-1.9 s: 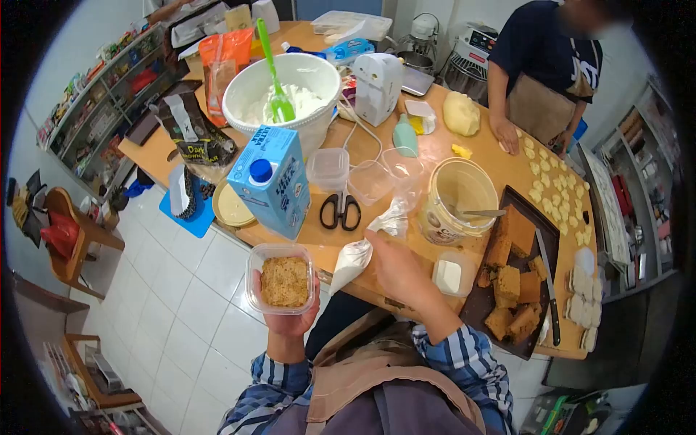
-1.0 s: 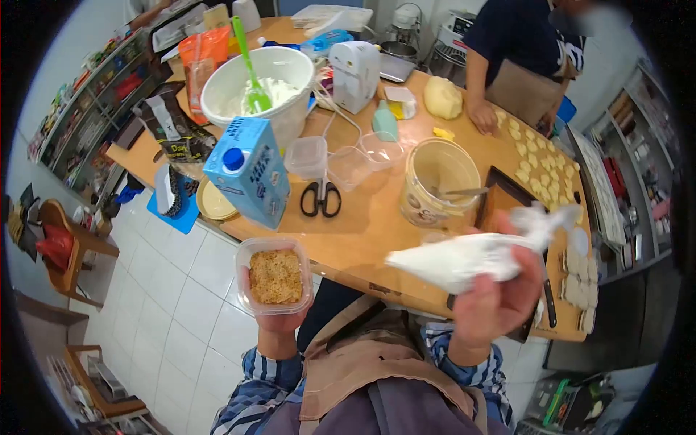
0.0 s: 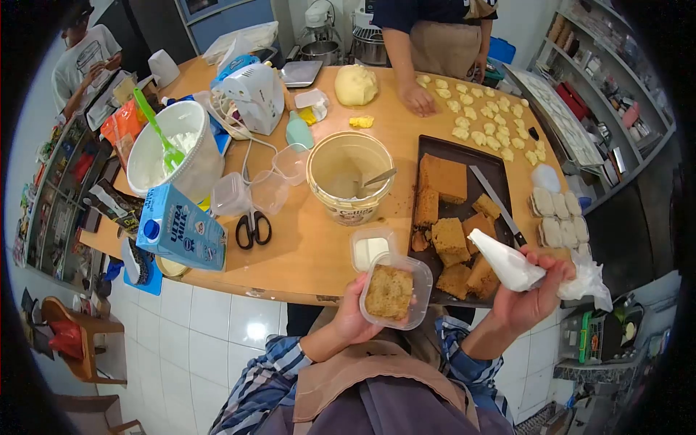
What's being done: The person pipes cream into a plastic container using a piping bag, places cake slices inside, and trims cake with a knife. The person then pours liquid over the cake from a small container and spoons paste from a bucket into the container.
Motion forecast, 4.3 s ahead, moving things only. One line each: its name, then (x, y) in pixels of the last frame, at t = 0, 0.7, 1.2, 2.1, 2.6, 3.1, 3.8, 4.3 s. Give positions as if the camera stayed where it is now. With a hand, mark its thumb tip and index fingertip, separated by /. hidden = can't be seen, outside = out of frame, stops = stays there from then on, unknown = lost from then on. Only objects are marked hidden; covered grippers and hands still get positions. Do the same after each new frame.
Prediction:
clear plastic container with cake layer: (395, 291) (429, 281) (427, 289) (426, 295) (423, 304) (417, 312) stops
piping bag of white cream: (522, 272) (492, 285) (482, 284) (480, 293) (473, 298) (472, 295) (469, 306) (473, 310)
left hand: (359, 268)/(402, 268) (399, 288)/(420, 250) (400, 300)/(420, 256) (401, 304)/(424, 260) (401, 301)/(426, 265) (389, 290)/(425, 274) (388, 281)/(429, 276) (381, 279)/(428, 279)
right hand: (566, 265)/(561, 266) (555, 289)/(534, 264) (540, 293)/(517, 270) (526, 312)/(507, 287) (518, 319)/(496, 298) (519, 299)/(481, 303) (481, 307)/(475, 303) (490, 304)/(474, 304)

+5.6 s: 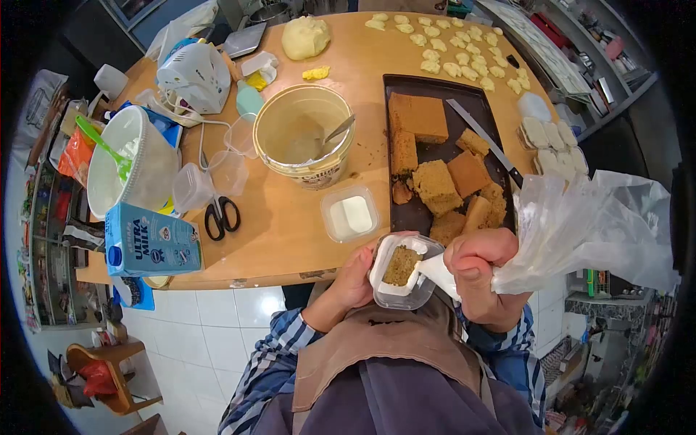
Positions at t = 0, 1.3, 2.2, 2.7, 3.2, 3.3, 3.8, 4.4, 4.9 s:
clear plastic container with cake layer: (405, 272) (418, 262) (414, 260) (417, 262) (419, 270) stops
piping bag of white cream: (478, 276) (490, 282) (491, 280) (481, 277) (482, 281) (477, 281) (475, 294) (487, 266) (494, 263)
left hand: (362, 246)/(414, 235) (433, 290)/(400, 232) (429, 287)/(398, 231) (431, 285)/(399, 233) (427, 293)/(407, 235) stops
right hand: (452, 275)/(457, 257) (509, 277)/(479, 292) (540, 282)/(493, 291) (491, 278)/(477, 285) (498, 297)/(480, 268) (483, 292)/(470, 268) (449, 287)/(454, 276) (469, 247)/(472, 250) (475, 243)/(477, 244)

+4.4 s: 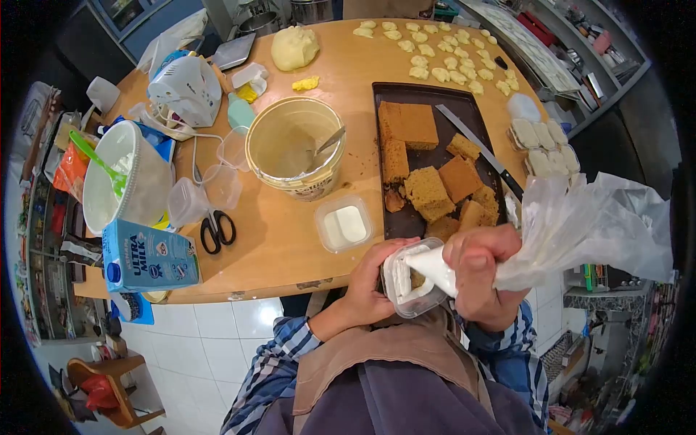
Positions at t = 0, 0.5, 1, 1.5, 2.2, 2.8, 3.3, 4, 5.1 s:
clear plastic container with cake layer: (414, 277) (415, 277) (415, 276) (413, 276) (413, 274) (338, 213) (329, 245) (204, 311) (315, 282)
piping bag of white cream: (478, 272) (486, 268) (486, 268) (487, 274) (499, 276) (564, 251) (528, 260) (260, 256) (252, 240)
right hand: (460, 255)/(463, 257) (467, 250)/(469, 250) (459, 244)/(459, 258) (453, 249)/(459, 269) (513, 254)/(498, 255) (622, 222)/(610, 241) (601, 219)/(586, 236) (229, 232)/(245, 225) (446, 224)/(457, 199)

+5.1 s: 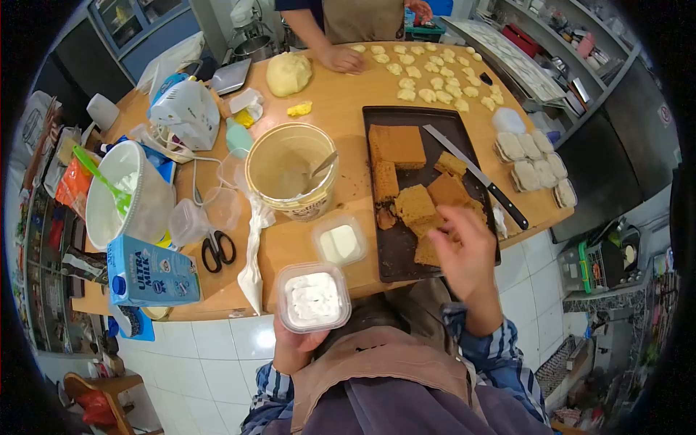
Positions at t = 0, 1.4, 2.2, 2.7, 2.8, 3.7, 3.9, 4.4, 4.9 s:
clear plastic container with cake layer: (313, 297) (328, 293) (341, 287) (340, 290) (339, 290) (331, 289) stops
small sponge cake slice: (414, 203) (419, 192) (441, 181) (449, 170) (442, 166) (419, 188) stops
left hand: (271, 289)/(311, 273) (285, 286)/(321, 274) (299, 284)/(336, 268) (294, 288)/(333, 269) (294, 289)/(333, 270) unknown
right hand: (434, 235)/(442, 212) (426, 197)/(430, 179) (454, 180)/(454, 168) (456, 176)/(458, 161) (451, 176)/(453, 158) (466, 189)/(466, 181) (467, 191)/(468, 181) (468, 208)/(468, 194) (465, 255)/(466, 212)

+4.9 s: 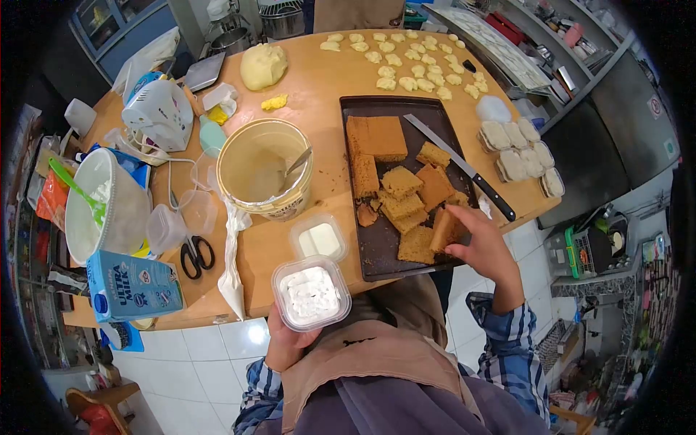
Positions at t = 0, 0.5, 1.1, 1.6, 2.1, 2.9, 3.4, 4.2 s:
clear plastic container with cake layer: (311, 294) (312, 294) (309, 295) (303, 295) (301, 296) (300, 298) (306, 302) (325, 304)
brown-crusted sponge cake slice: (446, 231) (450, 247) (432, 250) (415, 253) stops
large square sponge cake slice: (416, 245) (416, 245) (416, 245) (416, 245) (379, 248) (382, 254) (402, 238) (358, 274)
left hand: (264, 290)/(302, 268) (266, 289)/(303, 269) (261, 293)/(299, 271) (257, 294)/(295, 271) (255, 295)/(291, 273) (259, 294)/(298, 269) (276, 277)/(315, 262) (298, 274)/(333, 261)
right hand: (451, 251)/(451, 207) (459, 259)/(458, 227) (419, 227)/(418, 207) (414, 268)/(407, 240) (383, 246)/(384, 230) (383, 262)/(378, 239) (397, 236)/(391, 216) (355, 278)/(333, 246)

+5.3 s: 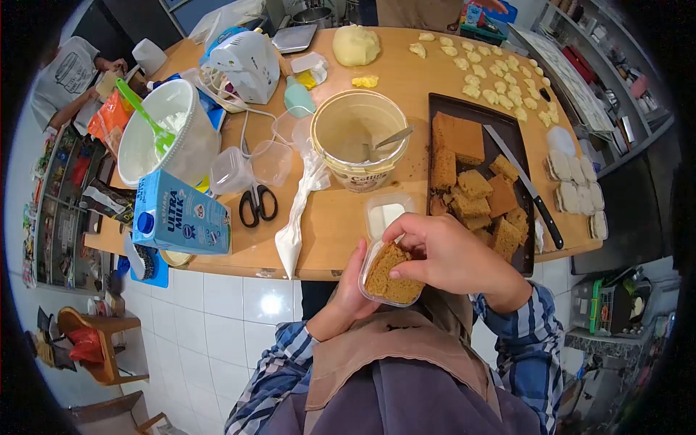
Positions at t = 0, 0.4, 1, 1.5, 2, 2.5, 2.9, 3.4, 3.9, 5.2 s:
clear plastic container with cake layer: (389, 276) (388, 276) (372, 272) (336, 255) (343, 241) stops
large square sponge cake slice: (396, 275) (393, 276) (459, 230) (502, 225) (508, 227) (503, 233) (494, 237) (483, 221) (476, 214) (471, 207)
long black-handled knife: (527, 183) (527, 183) (527, 183) (527, 183) (527, 183) (527, 183) (527, 183) (528, 184) (523, 244) (482, 239)
left hand: (356, 238)/(402, 238) (356, 240)/(400, 241) (326, 268)/(375, 249) (315, 253)/(334, 251) (316, 248)/(316, 245) (430, 296)/(424, 259) (468, 228)/(491, 214) (474, 208)/(487, 199) (470, 206)/(480, 198) (462, 195)/(465, 175)
right hand: (399, 273)/(393, 244) (398, 275)/(393, 244) (471, 220)/(475, 182) (515, 215)/(517, 188) (517, 220)/(521, 198) (515, 225)/(524, 207) (497, 250)/(509, 232) (549, 221)/(552, 205) (532, 282)/(533, 262) (515, 307)/(518, 289)

